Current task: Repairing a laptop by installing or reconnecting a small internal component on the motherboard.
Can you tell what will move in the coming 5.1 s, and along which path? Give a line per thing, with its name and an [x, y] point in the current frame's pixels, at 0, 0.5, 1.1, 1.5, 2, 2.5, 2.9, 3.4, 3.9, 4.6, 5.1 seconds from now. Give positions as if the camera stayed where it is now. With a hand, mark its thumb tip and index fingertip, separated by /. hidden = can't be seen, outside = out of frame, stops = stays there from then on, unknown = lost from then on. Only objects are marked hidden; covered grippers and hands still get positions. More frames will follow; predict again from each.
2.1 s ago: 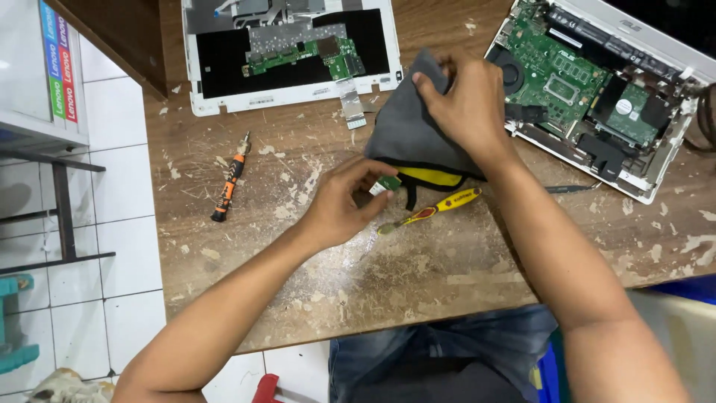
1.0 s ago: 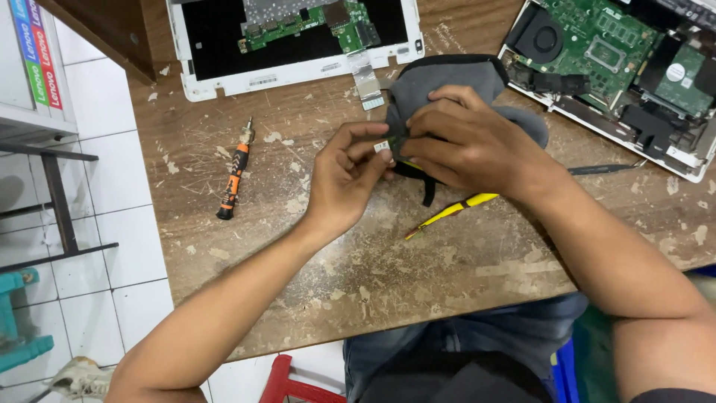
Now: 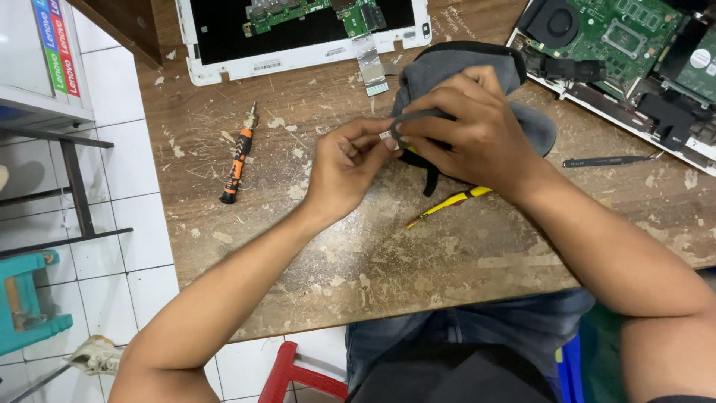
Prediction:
left hand: [397, 147]/[398, 129] [384, 136]/[385, 116] [384, 134]/[385, 112] [385, 135]/[387, 113] [387, 137]/[388, 117] [389, 141]/[392, 119] [396, 146]/[399, 127] [395, 148]/[399, 125] [395, 144]/[380, 99] [396, 150]/[384, 101] [396, 151]/[384, 102]
right hand: [398, 133]/[403, 131] [413, 111]/[418, 109] [407, 126]/[413, 123] [398, 138]/[402, 129] [399, 143]/[402, 133] [408, 130]/[412, 124] [410, 126]/[415, 124] [405, 135]/[407, 129] [411, 132]/[416, 131] stops

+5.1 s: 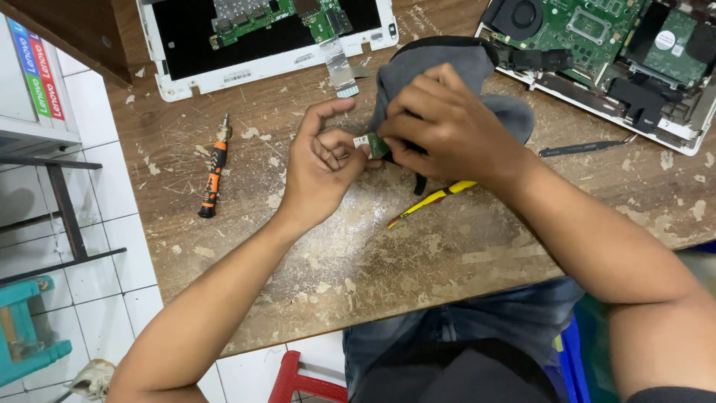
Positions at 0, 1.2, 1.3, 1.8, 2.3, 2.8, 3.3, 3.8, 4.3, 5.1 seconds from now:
left hand: [371, 153]/[354, 105] [363, 146]/[363, 114] [364, 145]/[366, 119] [364, 145]/[365, 124] [363, 143]/[364, 125] [362, 144]/[363, 125] [364, 146]/[365, 129] [367, 151]/[370, 133] [371, 156]/[357, 110] [372, 155]/[353, 108]
right hand: [382, 138]/[385, 134] [372, 143]/[372, 140] [377, 137]/[379, 131] [376, 138]/[385, 138] [377, 133]/[382, 135] [379, 129]/[385, 127] [371, 138]/[381, 142] [378, 129]/[385, 129] [376, 135]/[385, 136] [373, 143]/[383, 147]

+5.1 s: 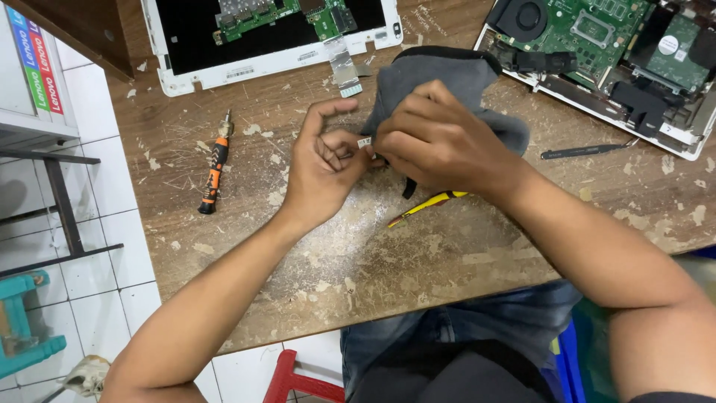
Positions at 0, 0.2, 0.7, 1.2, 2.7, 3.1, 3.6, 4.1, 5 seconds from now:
small green Wi-Fi card with white label: [368, 146] [370, 140] [368, 136] [369, 137] [372, 143] [369, 139] [362, 144] [370, 135] [375, 132]
gray and yellow cleaning cloth: [442, 109] [448, 103] [444, 108] [445, 108] [452, 104] [447, 108] [458, 100] stops
left hand: [375, 154]/[357, 107] [372, 145]/[352, 106] [370, 143]/[351, 105] [372, 143]/[352, 105] [371, 148]/[356, 108] [369, 146]/[352, 106] [364, 149]/[357, 121] [361, 146]/[365, 134] [370, 145]/[364, 124]
right hand: [376, 142]/[387, 146] [383, 133]/[393, 135] [377, 143]/[388, 146] [378, 143]/[389, 142] [385, 133]/[398, 136] [382, 140]/[396, 140] [395, 121]/[403, 115] [399, 122]/[404, 116] [388, 132]/[392, 121]

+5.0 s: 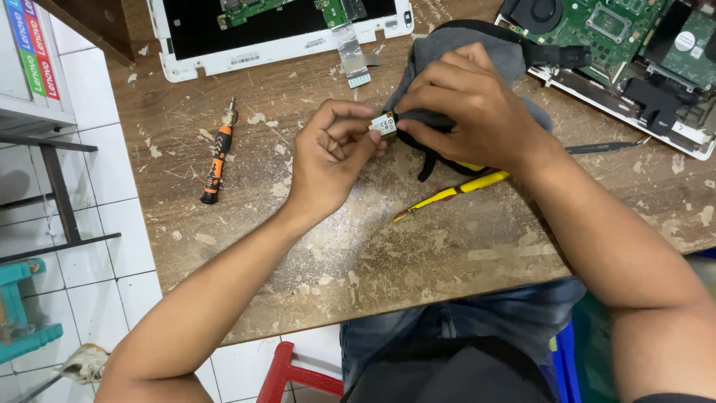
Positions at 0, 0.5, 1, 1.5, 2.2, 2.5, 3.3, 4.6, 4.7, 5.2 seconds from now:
small green Wi-Fi card with white label: [383, 124] [382, 126] [382, 129] [383, 135] [379, 126] [381, 128] [386, 133] [383, 131] [383, 131] [392, 145]
left hand: [377, 138]/[372, 116] [378, 138]/[373, 122] [384, 143]/[377, 128] [394, 151]/[378, 133] [384, 141]/[371, 124] [387, 144]/[377, 125] [388, 144]/[386, 130] [385, 143]/[383, 128] [385, 143]/[383, 127] [396, 157]/[395, 136]
right hand: [396, 124]/[401, 113] [395, 127]/[402, 115] [388, 135]/[397, 118] [390, 140]/[399, 111] [403, 121]/[409, 116] [393, 129]/[396, 124] [395, 122]/[397, 117] [401, 115]/[408, 112] [398, 122]/[406, 119] [398, 114]/[403, 110]

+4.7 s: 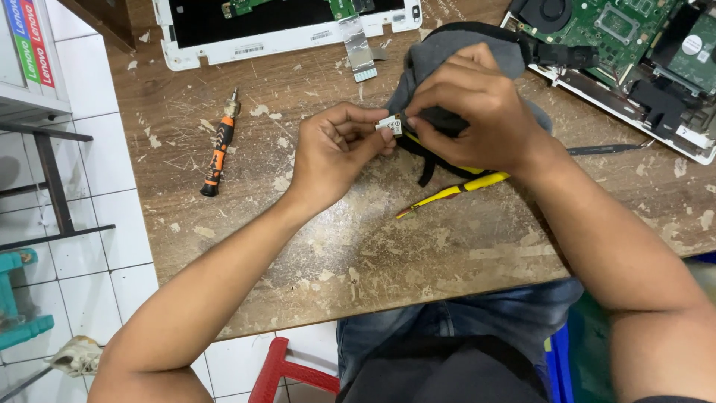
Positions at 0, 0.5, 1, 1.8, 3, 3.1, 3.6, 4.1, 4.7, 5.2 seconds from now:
small green Wi-Fi card with white label: [389, 125] [398, 140] [381, 125] [388, 128] [397, 140] [395, 136] [391, 131] stops
left hand: [390, 138]/[389, 121] [402, 152]/[401, 132] [392, 141]/[391, 101] [386, 135]/[388, 115] [390, 145]/[391, 143] [388, 144]/[389, 142] [388, 137]/[377, 130] [385, 131]/[374, 122] [386, 133]/[379, 116] [387, 133]/[390, 111]
right hand: [405, 117]/[413, 114] [405, 109]/[410, 104] [405, 110]/[409, 106] [406, 115]/[409, 108] [397, 125]/[398, 122] [398, 128]/[399, 122] [402, 128]/[401, 121] [409, 128]/[420, 113] [412, 116]/[418, 105] [409, 118]/[413, 111]

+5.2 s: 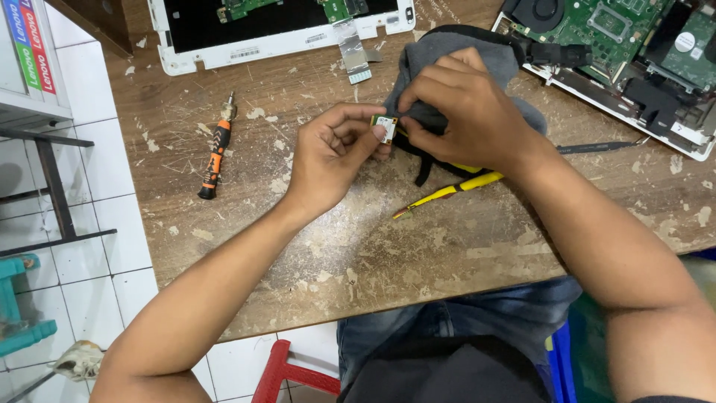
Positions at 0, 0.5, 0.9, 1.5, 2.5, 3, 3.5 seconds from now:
right hand: [403, 119]/[406, 112] [401, 129]/[402, 117] [397, 134]/[401, 117] [391, 125]/[400, 119] [406, 115]/[417, 113] [399, 141]/[392, 111] [393, 146]/[392, 115]

